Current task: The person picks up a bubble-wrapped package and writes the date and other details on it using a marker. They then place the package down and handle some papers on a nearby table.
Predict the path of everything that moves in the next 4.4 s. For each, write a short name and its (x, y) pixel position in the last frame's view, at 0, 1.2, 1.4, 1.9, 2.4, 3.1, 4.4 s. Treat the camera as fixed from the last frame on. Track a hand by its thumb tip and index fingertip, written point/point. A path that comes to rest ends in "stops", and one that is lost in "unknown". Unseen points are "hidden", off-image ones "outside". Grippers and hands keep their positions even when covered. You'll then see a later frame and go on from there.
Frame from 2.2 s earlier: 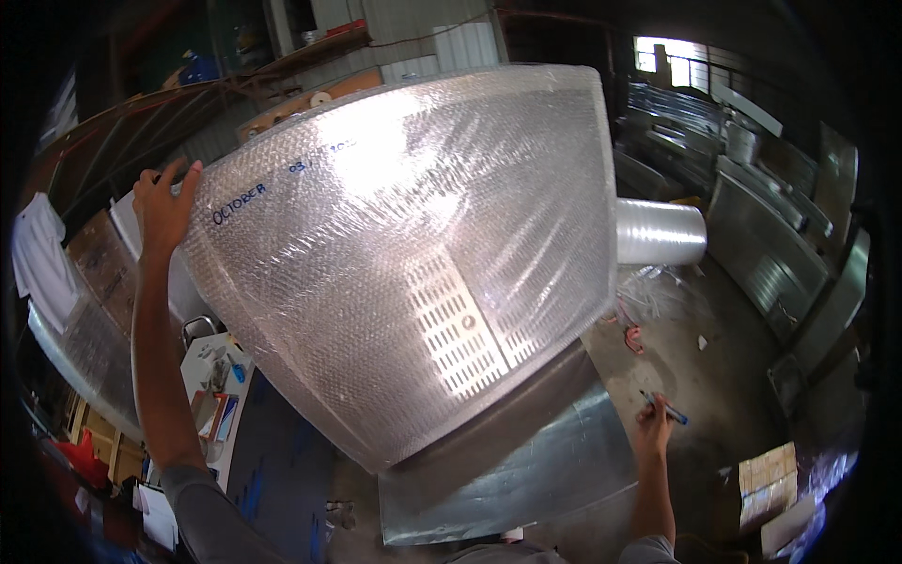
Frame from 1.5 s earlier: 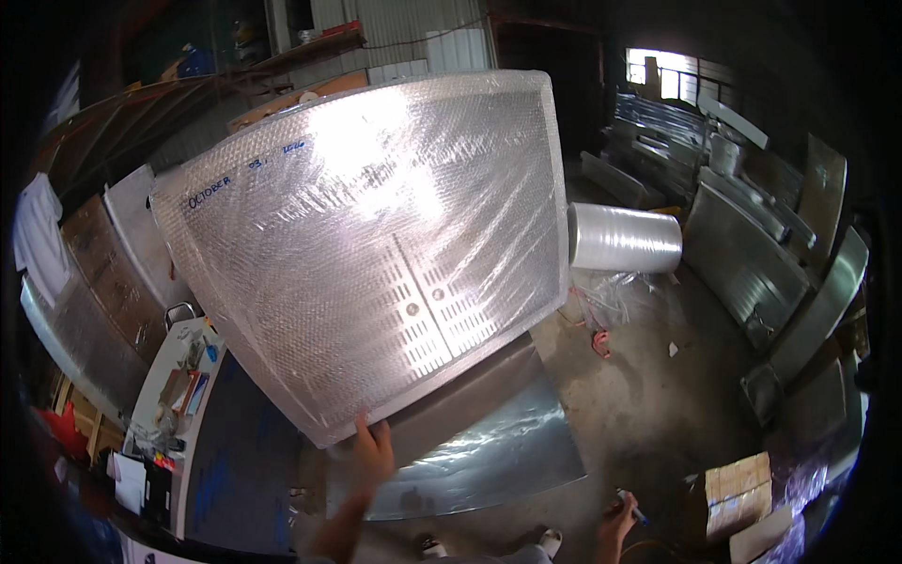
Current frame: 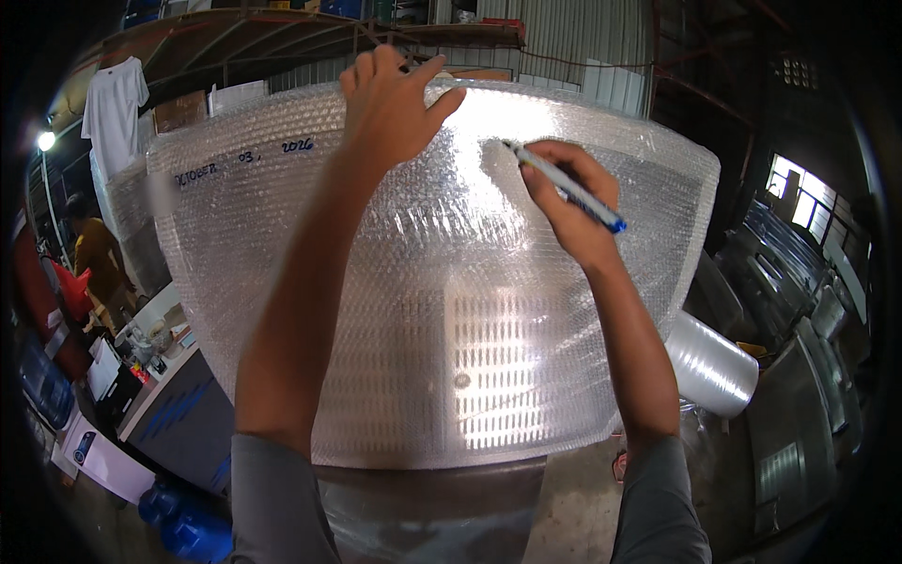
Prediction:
blue and white marker: (567, 186) (535, 162) (540, 165) (543, 170) (544, 167) (549, 165) (563, 171)
right hand: (523, 176)/(527, 153) (499, 148)/(498, 136) (502, 149)/(503, 137) (501, 154)/(502, 146) (501, 151)/(504, 145) (512, 146)/(512, 136) (523, 150)/(524, 145)

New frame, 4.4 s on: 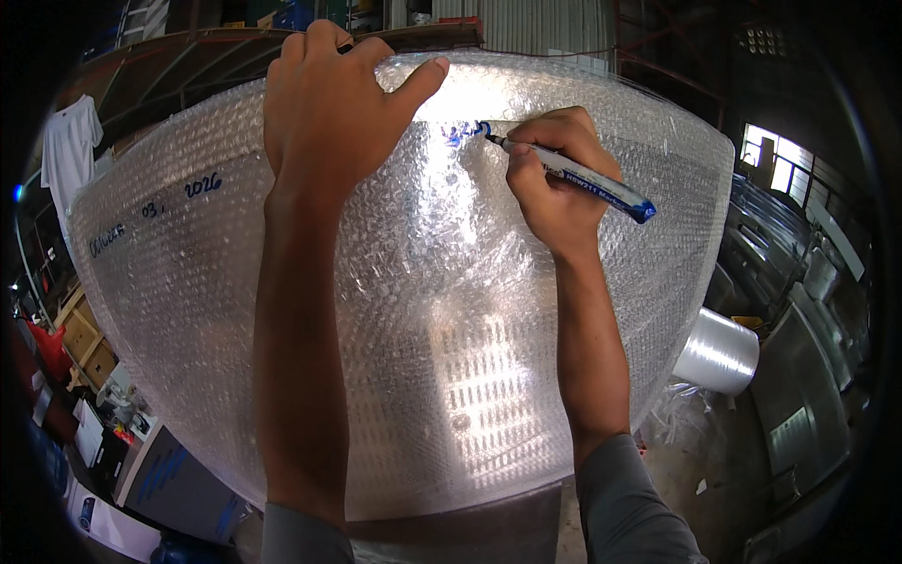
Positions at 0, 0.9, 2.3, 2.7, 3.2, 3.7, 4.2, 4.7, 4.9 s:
blue and white marker: (571, 173) (578, 175) (682, 467) (684, 409) (724, 255) (709, 149) (715, 164) (708, 155) (700, 125)
left hand: (433, 78)/(372, 48) (433, 78)/(370, 53) (350, 65)/(314, 78) (349, 70)/(313, 83) (368, 67)/(333, 77) (364, 63)/(330, 76) (345, 62)/(319, 68) (360, 66)/(332, 68) (345, 73)/(325, 71)
right hand: (512, 148)/(514, 141) (524, 144)/(523, 137) (668, 468)/(666, 463) (675, 404)/(667, 407) (717, 248)/(697, 230) (702, 131)/(683, 112) (692, 143)/(685, 126) (685, 130)/(688, 109) (681, 110)/(675, 90)

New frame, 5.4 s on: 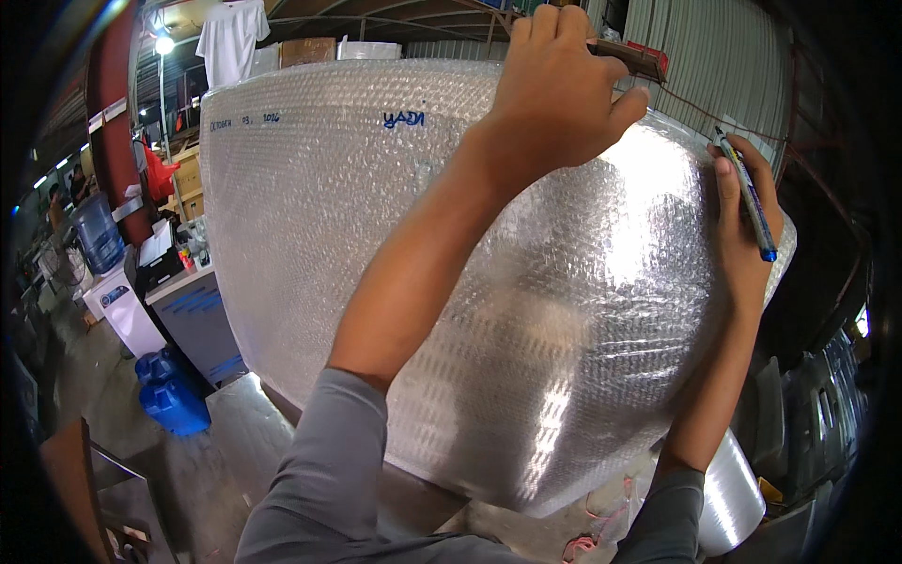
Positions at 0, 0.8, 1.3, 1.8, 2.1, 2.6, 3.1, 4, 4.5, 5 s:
blue and white marker: (747, 195) (743, 249) (737, 262) (721, 264) (719, 264) (722, 264) (722, 269) (729, 269) stops
left hand: (635, 105)/(614, 75) (637, 158)/(597, 99) (623, 163)/(591, 92) stops
right hand: (722, 161)/(729, 141) (716, 214)/(721, 188) (700, 236)/(707, 220) (687, 241)/(695, 221) (687, 241)/(694, 221) (689, 240)/(693, 228) (687, 242)/(693, 230) (695, 245)/(704, 224) (696, 245)/(701, 237) (700, 240)/(708, 231)

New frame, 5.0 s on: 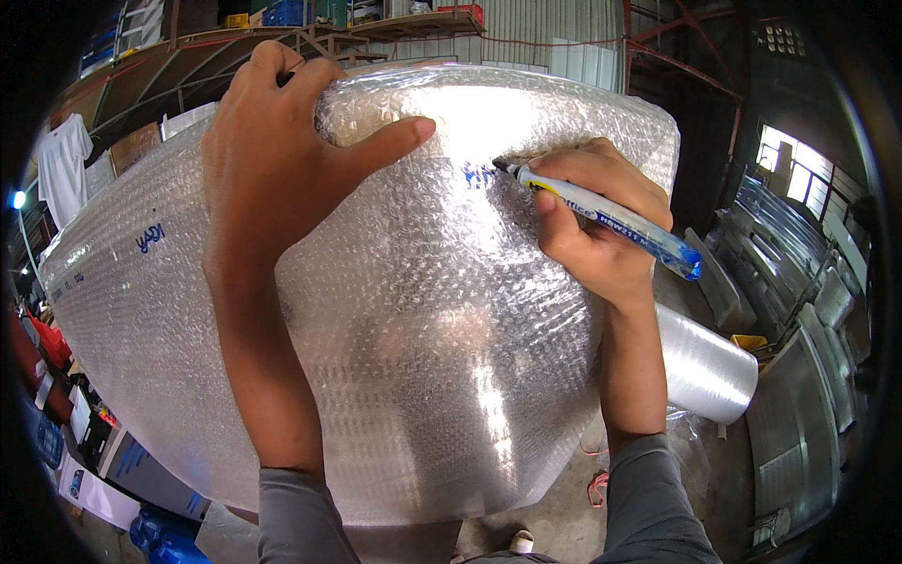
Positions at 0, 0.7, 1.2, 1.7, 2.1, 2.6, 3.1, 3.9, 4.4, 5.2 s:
blue and white marker: (600, 211) (661, 209) (603, 216) (605, 214) (619, 213) (617, 221) (634, 212) (634, 211) (649, 209) (650, 218)
left hand: (400, 140)/(331, 83) (406, 145)/(328, 89) (408, 144)/(322, 87) (408, 143)/(323, 88) (413, 145)/(323, 87) (391, 141)/(323, 87) (407, 145)/(320, 87) (411, 147)/(319, 90) (411, 144)/(320, 91) (413, 152)/(319, 100)
right hand: (534, 192)/(539, 177) (593, 186)/(599, 166) (543, 206)/(546, 183) (546, 203)/(548, 186) (560, 200)/(563, 183) (556, 205)/(556, 187) (569, 193)/(575, 177) (570, 194)/(572, 177) (597, 198)/(600, 176) (594, 210)/(597, 189)

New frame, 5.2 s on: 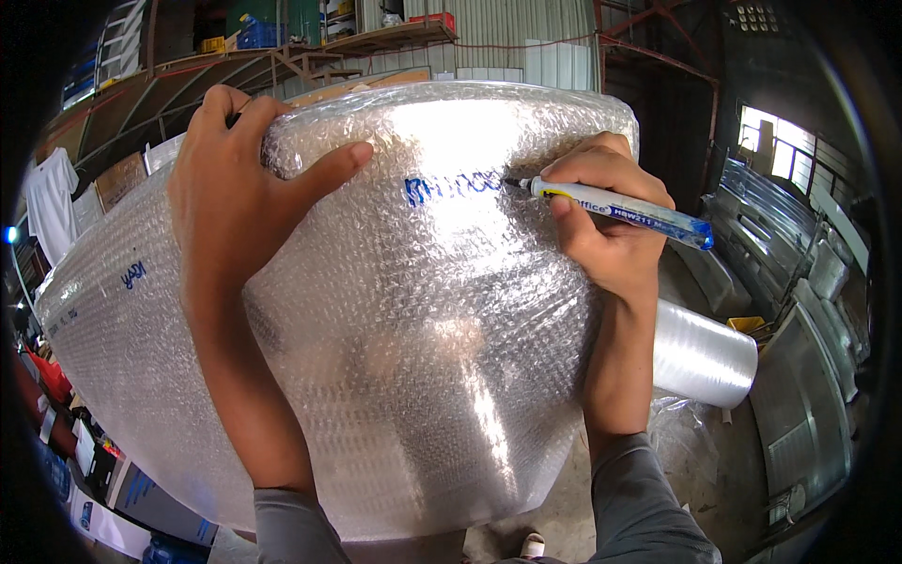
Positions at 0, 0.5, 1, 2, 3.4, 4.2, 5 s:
blue and white marker: (612, 206) (609, 195) (620, 197) (630, 158) (613, 208) (455, 239) (547, 273)
left hand: (364, 166)/(274, 125) (359, 159)/(272, 118) (359, 161)/(270, 117) (354, 121)/(284, 104) stops
right hand: (551, 205)/(551, 183) (548, 190)/(548, 166) (560, 187)/(557, 170) (579, 135)/(577, 119) (573, 185)/(584, 170) (405, 216)/(412, 191) (510, 251)/(522, 235)

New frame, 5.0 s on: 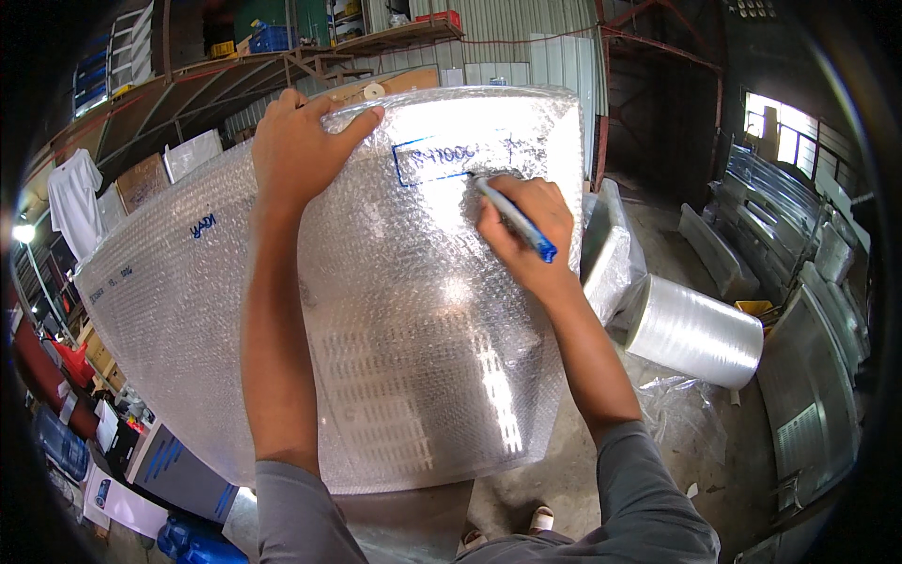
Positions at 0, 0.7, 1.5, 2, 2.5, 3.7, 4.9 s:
blue and white marker: (514, 217) (657, 277) (622, 439) (604, 485) outside (256, 544) (213, 476)
left hand: (378, 121)/(326, 111) (365, 107)/(324, 113) (406, 173)/(373, 144) outside outside outside/(202, 556) (185, 474)/(189, 477)
right hand: (488, 203)/(494, 190) (640, 260)/(643, 253) (604, 492)/(605, 497) (591, 487)/(593, 493) outside (247, 544)/(251, 552) (204, 473)/(209, 476)

